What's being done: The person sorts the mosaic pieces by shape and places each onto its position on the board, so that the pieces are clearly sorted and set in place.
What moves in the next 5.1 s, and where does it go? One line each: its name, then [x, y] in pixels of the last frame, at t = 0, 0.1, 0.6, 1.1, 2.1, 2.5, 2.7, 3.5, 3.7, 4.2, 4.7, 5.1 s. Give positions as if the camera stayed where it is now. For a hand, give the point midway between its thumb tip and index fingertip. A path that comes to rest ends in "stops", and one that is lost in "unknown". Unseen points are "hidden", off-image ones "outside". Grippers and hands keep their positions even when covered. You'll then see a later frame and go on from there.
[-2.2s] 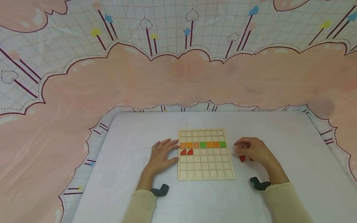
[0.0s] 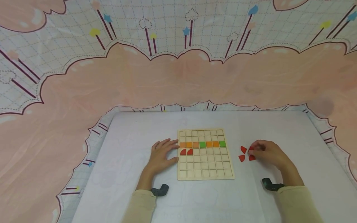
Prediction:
red quarter-circle mosaic piece: [252, 149] [248, 147] [231, 145] [217, 145] [199, 150] stops
right hand: [245, 151] [241, 150] [225, 147] [213, 146] [197, 149] [195, 149] [194, 150] [194, 151] [194, 151] [194, 151] [194, 151] [198, 150]

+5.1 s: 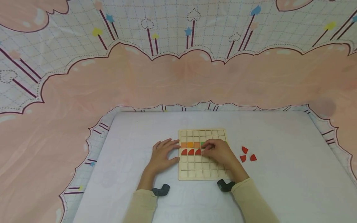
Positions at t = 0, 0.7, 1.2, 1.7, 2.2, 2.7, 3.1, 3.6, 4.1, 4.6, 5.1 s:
red quarter-circle mosaic piece: [245, 150] [245, 150] [244, 148] [243, 149] [235, 151] [219, 149] [208, 151] [204, 151] stops
right hand: [199, 150] [231, 144] [239, 149] [239, 150] [230, 148] [217, 148] [207, 149] [203, 150] stops

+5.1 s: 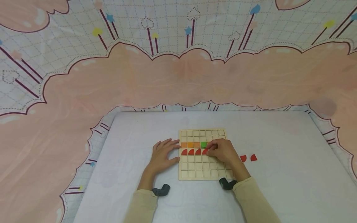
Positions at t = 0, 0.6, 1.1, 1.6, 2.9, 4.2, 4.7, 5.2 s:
red quarter-circle mosaic piece: [254, 158] [254, 158] [254, 158] [253, 158] [240, 154] [212, 152] stops
right hand: [203, 151] [229, 150] [245, 154] [249, 157] [236, 152] [210, 149] stops

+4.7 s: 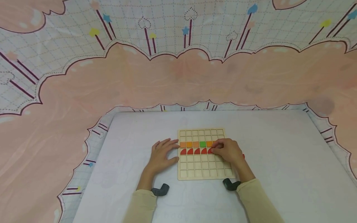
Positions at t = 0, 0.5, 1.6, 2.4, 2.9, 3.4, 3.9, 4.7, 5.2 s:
red quarter-circle mosaic piece: [244, 157] [244, 157] [244, 157] [240, 155] [240, 156] [235, 152] [226, 149] [217, 151] [217, 150]
right hand: [208, 149] [209, 150] [232, 152] [236, 157] [236, 157] [229, 152] [220, 149] [215, 149] [215, 148]

